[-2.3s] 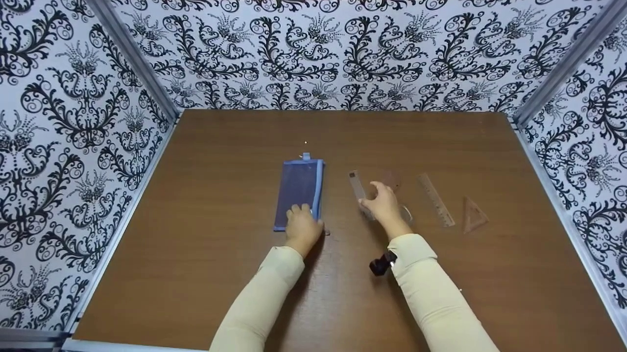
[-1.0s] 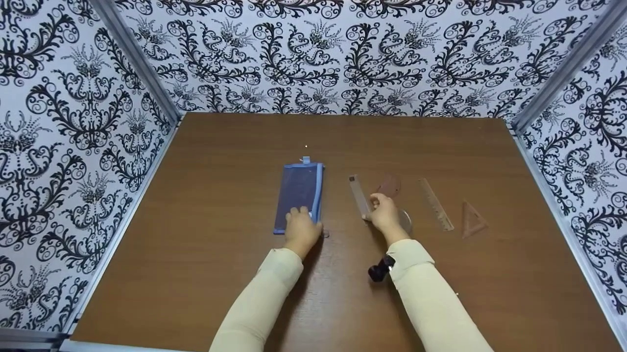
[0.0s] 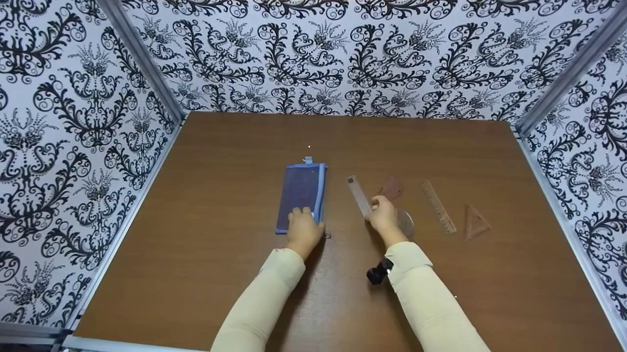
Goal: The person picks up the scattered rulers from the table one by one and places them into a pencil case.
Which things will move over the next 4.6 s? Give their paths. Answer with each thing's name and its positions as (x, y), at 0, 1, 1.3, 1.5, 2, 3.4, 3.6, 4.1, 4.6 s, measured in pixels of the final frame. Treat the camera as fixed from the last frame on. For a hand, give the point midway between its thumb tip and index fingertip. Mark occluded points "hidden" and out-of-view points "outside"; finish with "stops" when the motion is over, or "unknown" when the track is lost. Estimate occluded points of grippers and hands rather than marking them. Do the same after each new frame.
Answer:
clear straight ruler: (362, 199) (365, 197) (361, 196) (358, 196) (347, 196) (325, 199) (323, 199) (319, 198) (316, 197)
right hand: (372, 210) (372, 209) (369, 208) (366, 207) (356, 207) (335, 207) (333, 206) (328, 205) (326, 204)

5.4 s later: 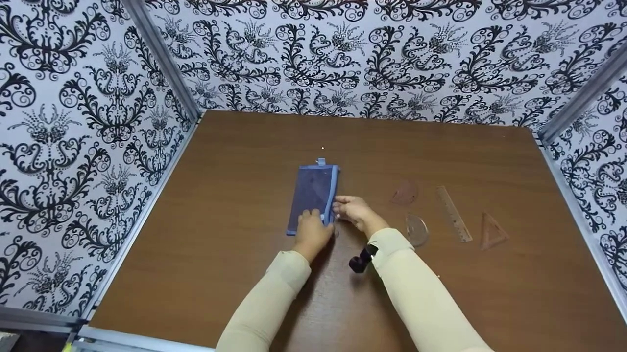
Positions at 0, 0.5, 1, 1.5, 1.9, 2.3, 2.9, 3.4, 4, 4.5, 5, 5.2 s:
right hand: (338, 208) (337, 210) (332, 210) (333, 212) (331, 214) (336, 212) (342, 206) (353, 204) (361, 199) (365, 198) (373, 200) unknown

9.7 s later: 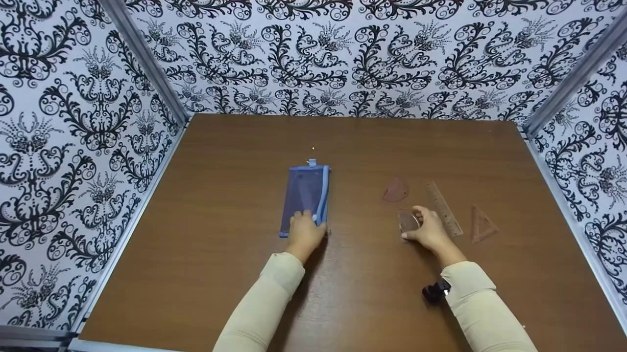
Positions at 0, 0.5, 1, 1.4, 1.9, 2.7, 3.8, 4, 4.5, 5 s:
clear protractor: (409, 226) (407, 225) (405, 223) (404, 223) (404, 222) (406, 223) (405, 221) (403, 219) (394, 214) (384, 206)
right hand: (411, 225) (410, 226) (409, 227) (408, 226) (409, 226) (412, 224) (410, 217) (406, 216) (398, 211) (389, 205)

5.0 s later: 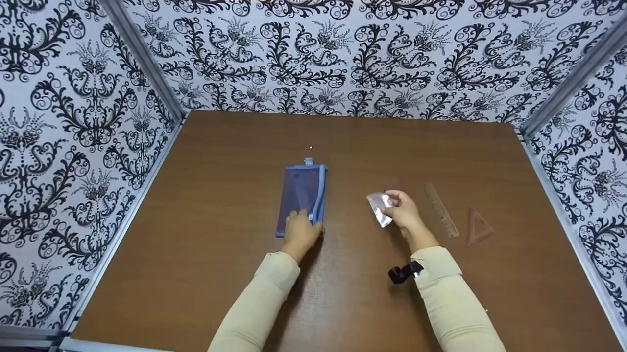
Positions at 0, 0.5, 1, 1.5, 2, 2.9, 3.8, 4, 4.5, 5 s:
clear protractor: (381, 207) (377, 203) (369, 200) (362, 197) (360, 195) (347, 195) (336, 204) (334, 204) (330, 206) (326, 208)
right hand: (386, 206) (382, 201) (374, 197) (367, 194) (365, 192) (352, 193) (337, 201) (334, 201) (330, 203) (326, 205)

